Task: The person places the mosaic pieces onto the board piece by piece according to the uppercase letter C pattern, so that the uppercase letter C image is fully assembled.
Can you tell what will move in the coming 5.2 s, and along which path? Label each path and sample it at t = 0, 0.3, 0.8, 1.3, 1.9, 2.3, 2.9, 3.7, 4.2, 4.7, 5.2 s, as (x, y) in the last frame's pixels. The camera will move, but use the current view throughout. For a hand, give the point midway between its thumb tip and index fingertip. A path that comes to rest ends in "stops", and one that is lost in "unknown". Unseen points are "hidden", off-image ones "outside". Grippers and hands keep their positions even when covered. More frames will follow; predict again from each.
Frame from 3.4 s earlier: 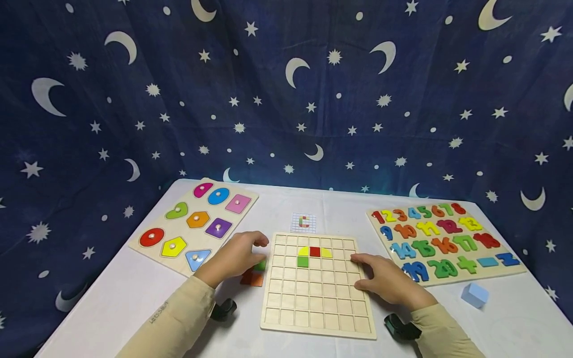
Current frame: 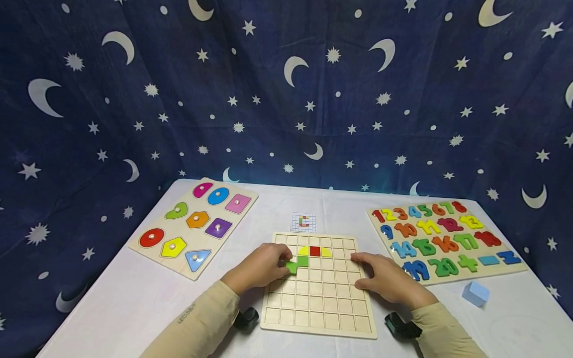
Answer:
green square mosaic tile: (292, 267) (296, 271) (301, 271) stops
left hand: (292, 268) (297, 271) (300, 272) (301, 273) (301, 273) (302, 272) (302, 273) (303, 268) (282, 259) (262, 263) (251, 271)

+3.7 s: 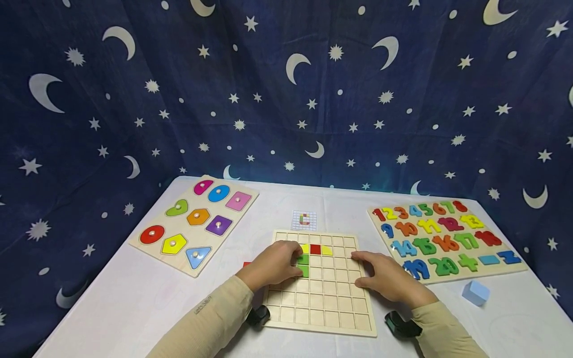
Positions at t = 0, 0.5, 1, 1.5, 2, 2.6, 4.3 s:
left hand: (303, 267) (283, 257) (263, 261) (251, 268) (247, 265) (246, 261) (257, 262)

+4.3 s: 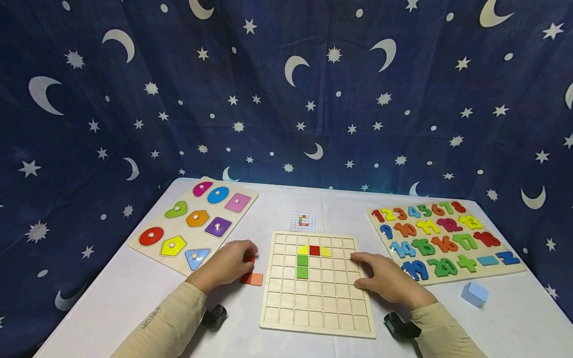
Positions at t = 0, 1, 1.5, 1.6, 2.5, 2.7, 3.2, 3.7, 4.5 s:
red quarter-circle mosaic tile: (252, 261) (280, 268) (299, 281) stops
left hand: (256, 263) (287, 274) (304, 283) (306, 285) (303, 284) (305, 284) (306, 284) (304, 282) (285, 268)

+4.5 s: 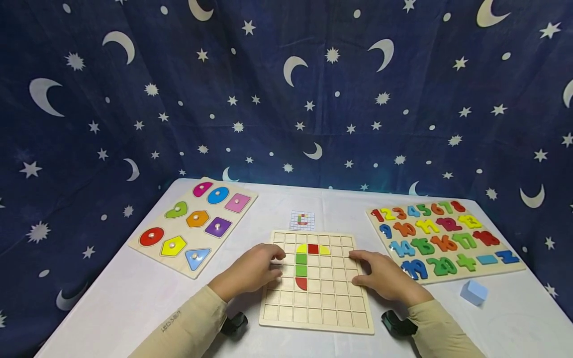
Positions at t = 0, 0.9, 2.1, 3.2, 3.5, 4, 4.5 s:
orange square mosaic tile: hidden (258, 278) (257, 278) (259, 273) (262, 269) (279, 269) (295, 271)
left hand: (284, 268) (258, 273) (258, 280) (259, 275) (261, 271) (277, 269) (293, 271)

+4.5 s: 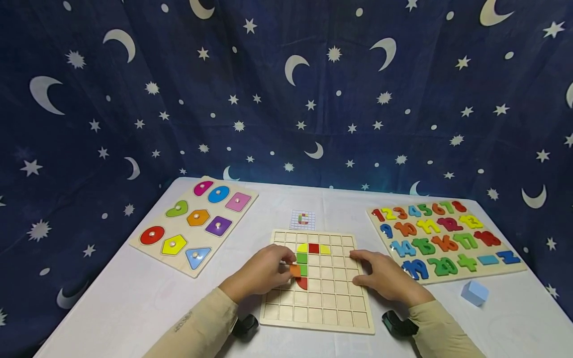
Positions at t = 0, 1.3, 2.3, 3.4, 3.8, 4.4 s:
orange square mosaic tile: (295, 271) (313, 284) stops
left hand: (294, 271) (313, 283) (313, 284) (315, 285) (308, 278) (281, 271)

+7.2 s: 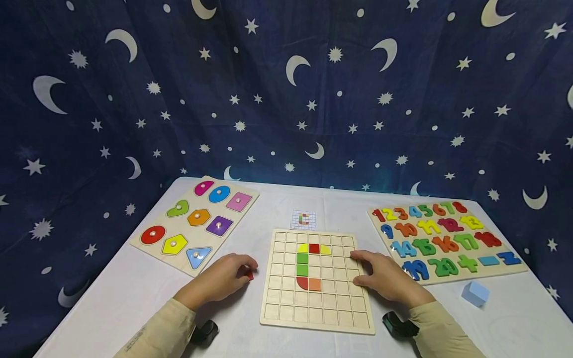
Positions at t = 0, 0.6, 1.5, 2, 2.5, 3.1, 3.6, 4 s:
red quarter-circle mosaic tile: (249, 274) (246, 276) (246, 276) (249, 275) (259, 273) (273, 271) (282, 271) (295, 272)
left hand: (254, 278) (247, 277) (248, 278) (250, 278) (260, 276) (275, 274) (284, 274) (299, 274)

